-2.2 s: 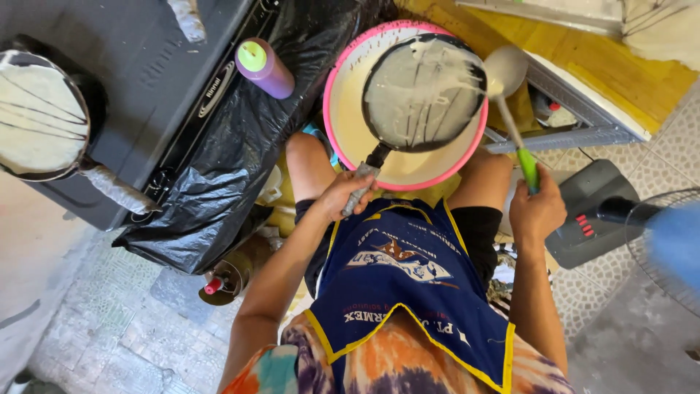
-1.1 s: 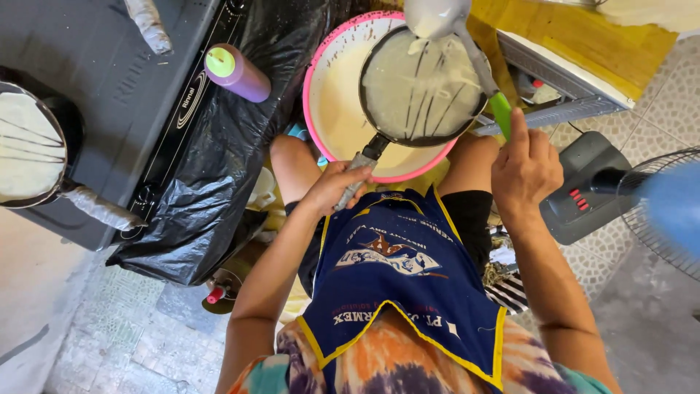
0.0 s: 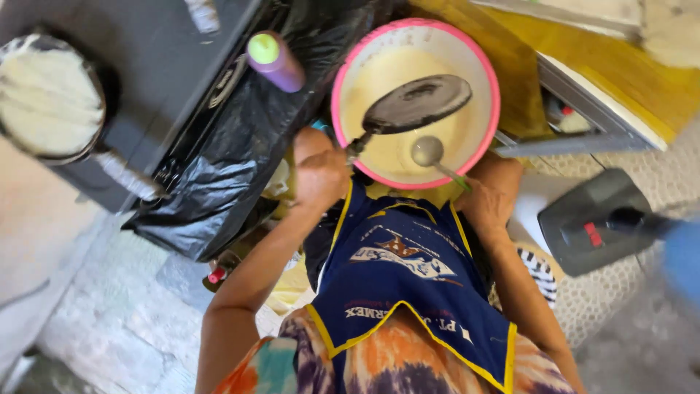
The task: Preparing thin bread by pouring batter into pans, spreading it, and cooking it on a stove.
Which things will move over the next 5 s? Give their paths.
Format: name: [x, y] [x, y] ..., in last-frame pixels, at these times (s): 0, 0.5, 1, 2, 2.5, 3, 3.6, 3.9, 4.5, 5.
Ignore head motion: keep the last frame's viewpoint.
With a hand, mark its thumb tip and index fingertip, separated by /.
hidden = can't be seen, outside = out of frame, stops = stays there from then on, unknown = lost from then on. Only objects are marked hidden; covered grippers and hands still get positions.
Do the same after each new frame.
black frying pan with wrapped handle: [417, 105] [405, 79] [405, 38] [205, 18] stops
black frying pan with wrapped handle: [202, 14] [202, 14] outside [563, 4] outside outside [137, 120] [227, 121] [434, 130] [377, 93]
ladle with green handle: [446, 171] [432, 164] [441, 168] [459, 178] stops
purple squeeze bottle with green cap: [276, 62] [276, 62] [276, 62] [276, 62] [276, 62] [276, 62] [278, 67] [341, 57] [498, 176] [489, 119]
left hand: [345, 159]/[337, 160] [365, 157]/[354, 151] [348, 116]/[349, 131] outside [265, 153]/[290, 178] [444, 128]/[436, 104] [251, 229]/[243, 223] [266, 218]/[271, 230] [394, 195]/[389, 207] [347, 182]/[350, 192]
right hand: [465, 196]/[461, 177] [410, 173]/[411, 150] outside [565, 139]/[535, 118] [697, 81]/outside [596, 61]/[622, 36] [266, 106]/[294, 36] [339, 55]/[346, 40] [461, 172]/[490, 151] [452, 112]/[497, 98]

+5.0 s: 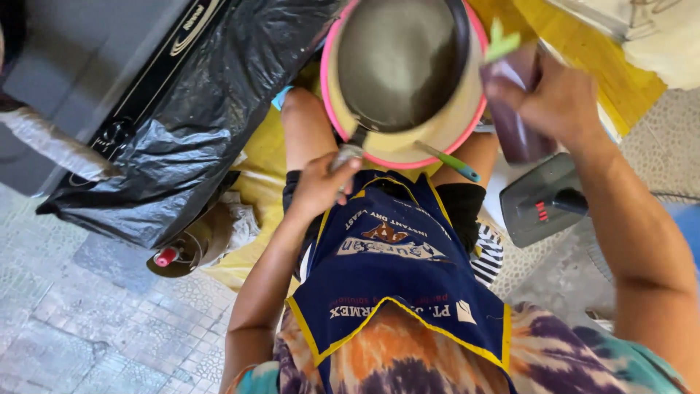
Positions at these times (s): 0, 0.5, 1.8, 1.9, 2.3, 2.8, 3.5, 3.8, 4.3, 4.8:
black frying pan with wrapped handle: [400, 60] [70, 93] [420, 54] [414, 43] [394, 21] outside [488, 84] [483, 73] [504, 77] [509, 82]
ladle with green handle: [443, 159] [443, 159] [480, 97] [480, 83] [514, 34] [495, 72] [505, 89] [556, 80] [568, 66] [554, 62]
purple squeeze bottle with green cap: [517, 104] [251, 25] [240, 7] stops
left hand: [357, 161]/[354, 171] [233, 238]/[239, 236] [363, 112]/[350, 135] [362, 105]/[353, 130] [347, 107]/[354, 132] [394, 93]/[394, 112] [415, 147]/[394, 156] [405, 164]/[402, 170] [422, 175]/[414, 181] [417, 165]/[408, 170]
right hand: [480, 92]/[522, 81] [246, 60]/outside [531, 150]/[541, 119] [530, 144]/[538, 111] [552, 113]/[571, 82] [547, 150]/[561, 121] [529, 159]/[543, 140] [581, 170]/[602, 140] [591, 162]/[616, 126] [581, 156]/[609, 122]

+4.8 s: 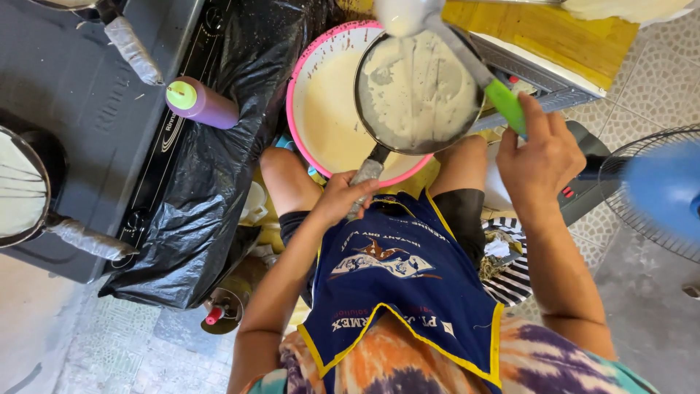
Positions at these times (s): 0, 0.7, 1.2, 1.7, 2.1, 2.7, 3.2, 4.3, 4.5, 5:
black frying pan with wrapped handle: [420, 90] [371, 91] [345, 91] [273, 73] outside [12, 196] stops
black frying pan with wrapped handle: [19, 186] [19, 186] [19, 186] outside [72, 69] [543, 5] outside [98, 216] [148, 194] [341, 131]
ladle with green handle: [465, 57] [420, 154] [411, 162] [422, 164] [433, 166] stops
purple squeeze bottle with green cap: [202, 103] [202, 103] [202, 103] [202, 103] [202, 103] [202, 103] [202, 103] [202, 103] [212, 100] [400, 139]
thin striped crepe: [19, 186] [19, 186] [19, 186] outside [70, 72] [539, 8] hidden hidden hidden hidden
left hand: [376, 182]/[373, 188] [308, 164]/[298, 153] [322, 172]/[315, 166] [222, 175]/[229, 174] [85, 228]/[112, 228] [118, 272]/[162, 244] [239, 221]/[274, 230] [232, 282]/[227, 294] [231, 272]/[240, 286] [334, 211]/[330, 227]
right hand: [517, 131]/[523, 94] [442, 170]/[435, 157] [400, 167]/[408, 150] [28, 250]/[52, 251] [168, 133]/[137, 141] [535, 129]/[521, 118] [612, 51]/[644, 15] [219, 137]/[223, 67] [217, 119]/[221, 78] [378, 160]/[391, 119]

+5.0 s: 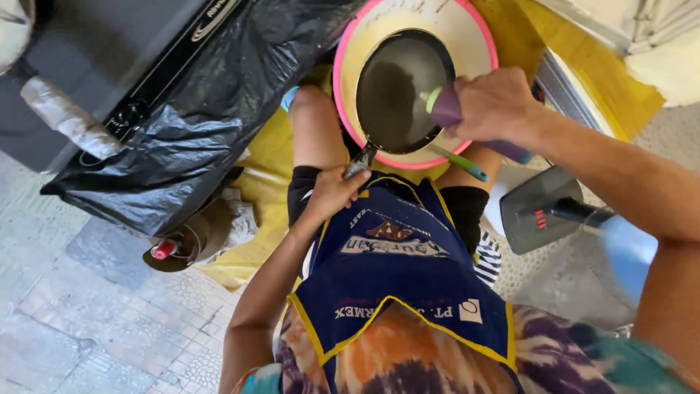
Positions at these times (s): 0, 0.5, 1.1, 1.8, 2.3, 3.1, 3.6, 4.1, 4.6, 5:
black frying pan with wrapped handle: [406, 92] [428, 86] [131, 25] outside outside outside outside outside outside outside
ladle with green handle: [455, 160] [455, 160] [455, 160] [455, 160] [455, 160] [455, 160] [455, 160] [455, 160] [455, 160] [446, 146]
purple squeeze bottle with green cap: [479, 123] [511, 156] outside outside stops
left hand: [367, 174]/[355, 190] [387, 170]/[373, 183] [227, 166]/[238, 191] [223, 51]/[205, 58] outside outside outside outside [362, 26]/outside [214, 72]/[177, 77]
right hand: [442, 136]/[467, 99] [476, 153]/[500, 123] outside [617, 58]/[622, 52] outside outside outside outside [572, 66]/[574, 56] [457, 142]/[461, 157]

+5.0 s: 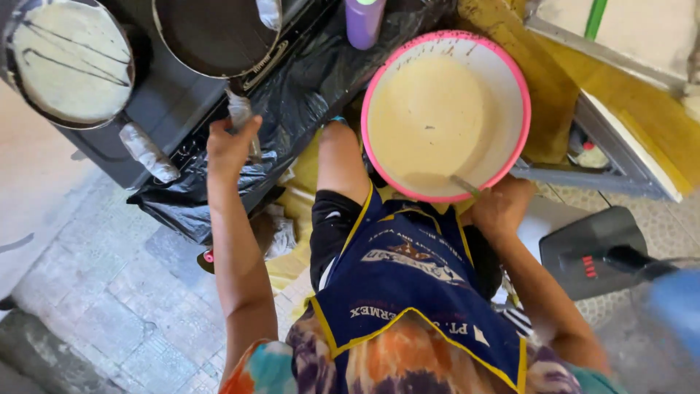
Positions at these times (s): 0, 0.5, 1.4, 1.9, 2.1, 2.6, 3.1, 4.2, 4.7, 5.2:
black frying pan with wrapped handle: [217, 24] [180, 57] [459, 104] [439, 87] [449, 83] [493, 129] [512, 137] [468, 106] [452, 126] [445, 101]
ladle with green handle: [468, 187] [508, 167] [516, 140] [532, 112] [526, 115] [526, 136] [563, 144] [549, 149] [463, 185] [450, 181]
left hand: [259, 120]/[232, 122] [227, 138]/[218, 147] [403, 161]/[394, 174] [389, 161]/[388, 175] [409, 177]/[408, 183] [444, 159]/[432, 175] [436, 196]/[422, 202] [405, 174]/[384, 171] [380, 168]/[370, 156] [387, 169]/[376, 160]
right hand: [478, 185]/[482, 200] [552, 195]/[544, 191] [565, 194]/[573, 170] [570, 173]/[582, 150] [580, 186]/[581, 162] [555, 202]/[575, 180] [582, 213]/[604, 196] [573, 207]/[591, 195] [478, 202]/[477, 197] [430, 176]/[434, 157]

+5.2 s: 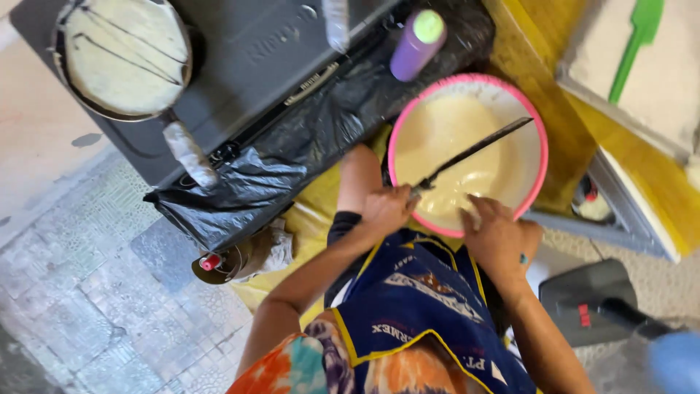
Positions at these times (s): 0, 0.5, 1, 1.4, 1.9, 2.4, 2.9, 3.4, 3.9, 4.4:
black frying pan with wrapped handle: [336, 22] outside outside outside outside [586, 43] [182, 116] [405, 147] [493, 178] [417, 117]
black frying pan with wrapped handle: [481, 146] [496, 70] outside outside outside outside outside hidden hidden hidden
ladle with green handle: [470, 219] [485, 228] [501, 238] stops
purple squeeze bottle with green cap: [418, 46] [418, 46] [418, 46] [418, 46] [418, 46] [418, 46] [418, 46] [517, 121] [549, 251] [543, 153]
left hand: [417, 201]/[407, 191] [421, 153]/[409, 176] outside/[339, 7] outside [309, 103]/[305, 131] [562, 219]/[558, 158] [289, 240]/[284, 252] [378, 233]/[367, 244] [446, 243]/[428, 250] [390, 225]/[376, 234]
right hand: [464, 215]/[468, 197] outside [640, 104]/[584, 66] [680, 245]/[682, 219] [677, 232]/outside [560, 183]/[531, 203] [393, 95]/[456, 66] [504, 105]/[529, 75] [520, 242]/[543, 224] [518, 140]/[543, 120]

